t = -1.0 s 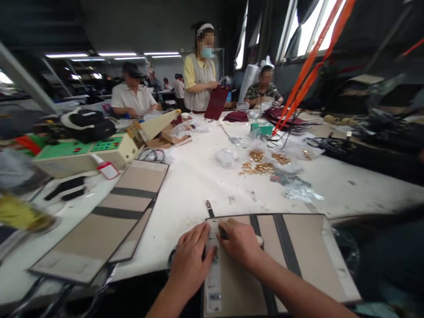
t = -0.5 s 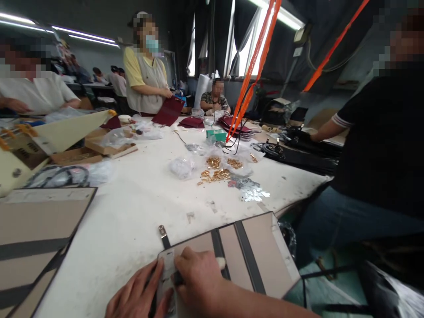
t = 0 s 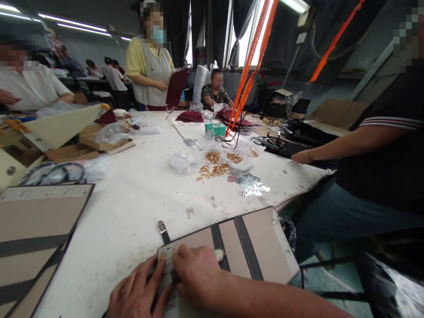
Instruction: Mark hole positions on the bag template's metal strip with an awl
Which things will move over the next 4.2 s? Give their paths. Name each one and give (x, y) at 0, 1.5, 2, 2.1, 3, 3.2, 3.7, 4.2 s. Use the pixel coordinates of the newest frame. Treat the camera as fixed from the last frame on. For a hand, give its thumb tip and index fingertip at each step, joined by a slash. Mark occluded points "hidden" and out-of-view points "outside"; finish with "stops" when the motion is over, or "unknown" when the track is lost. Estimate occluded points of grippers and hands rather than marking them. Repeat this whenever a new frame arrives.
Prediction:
beige and black bag panel with clasp: (227, 263) (234, 286) (234, 298) (234, 299) (238, 298) (236, 295) (228, 275) (227, 292)
awl with wrapped handle: (197, 265) (257, 188) (189, 249) (190, 247) (193, 246) (194, 243) (187, 221) (183, 238)
small silver metal plate: hidden hidden (164, 268) (164, 267) (167, 266) (168, 263) (170, 251) (169, 260)
left hand: (164, 285)/(165, 258) (164, 296)/(162, 264) (164, 297)/(160, 267) (164, 295)/(160, 267) (164, 269)/(157, 276) (163, 269)/(157, 273) (165, 252)/(157, 260) (164, 261)/(157, 268)
right hand: (172, 289)/(175, 263) (244, 190)/(245, 192) (170, 268)/(167, 272) (171, 267)/(168, 270) (173, 264)/(178, 261) (172, 262)/(177, 260) (163, 215)/(178, 228) (185, 207)/(192, 223)

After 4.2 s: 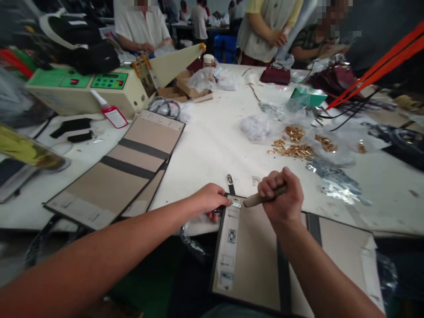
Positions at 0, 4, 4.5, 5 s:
beige and black bag panel with clasp: (295, 263) hidden hidden (310, 264)
awl with wrapped handle: (266, 195) (259, 180) (264, 173) (261, 180)
right hand: (280, 168)/(278, 187) (228, 182)/(241, 190) (243, 188)/(246, 171) (302, 223)/(296, 210)

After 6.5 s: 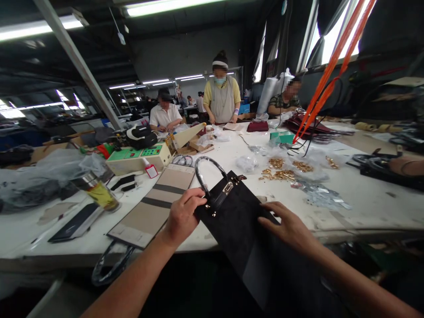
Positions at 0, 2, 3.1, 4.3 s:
beige bag panels with black stripes and handles: (157, 203) (157, 203) (164, 209) (178, 191)
left hand: (200, 202)/(205, 204) (226, 208)/(226, 205) (158, 197)/(146, 199) (179, 172)/(180, 158)
right hand: (261, 219)/(259, 209) (250, 178)/(250, 177) (197, 200)/(194, 202) (198, 201)/(194, 198)

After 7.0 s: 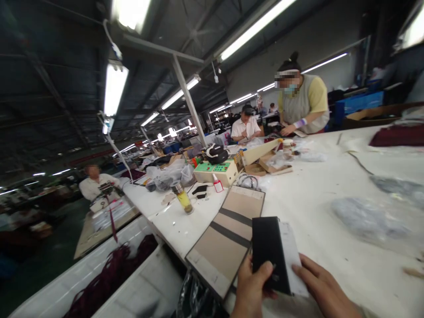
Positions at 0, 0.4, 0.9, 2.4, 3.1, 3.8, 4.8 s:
black notebook: (275, 254) (275, 249) (274, 251) (272, 271) (270, 269) (275, 270) (275, 270)
black pen: hidden hidden hidden (269, 267) (272, 272) (297, 237) (310, 258)
left hand: (267, 261)/(261, 252) (292, 289)/(259, 245) (277, 276)/(257, 248) (261, 284)/(262, 307) (268, 274)/(262, 250) outside/(282, 275) (297, 301)/(278, 265)

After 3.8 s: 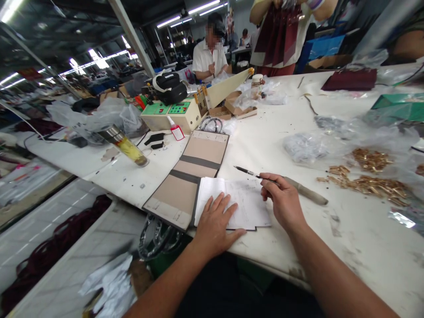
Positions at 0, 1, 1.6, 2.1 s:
black pen: (255, 174) (263, 190) (259, 192) (259, 191)
left hand: (245, 233)/(237, 206) (247, 222)/(234, 199) stops
right hand: (263, 180)/(261, 176) (251, 185)/(250, 183) (243, 190)/(246, 193) (243, 189)/(246, 194)

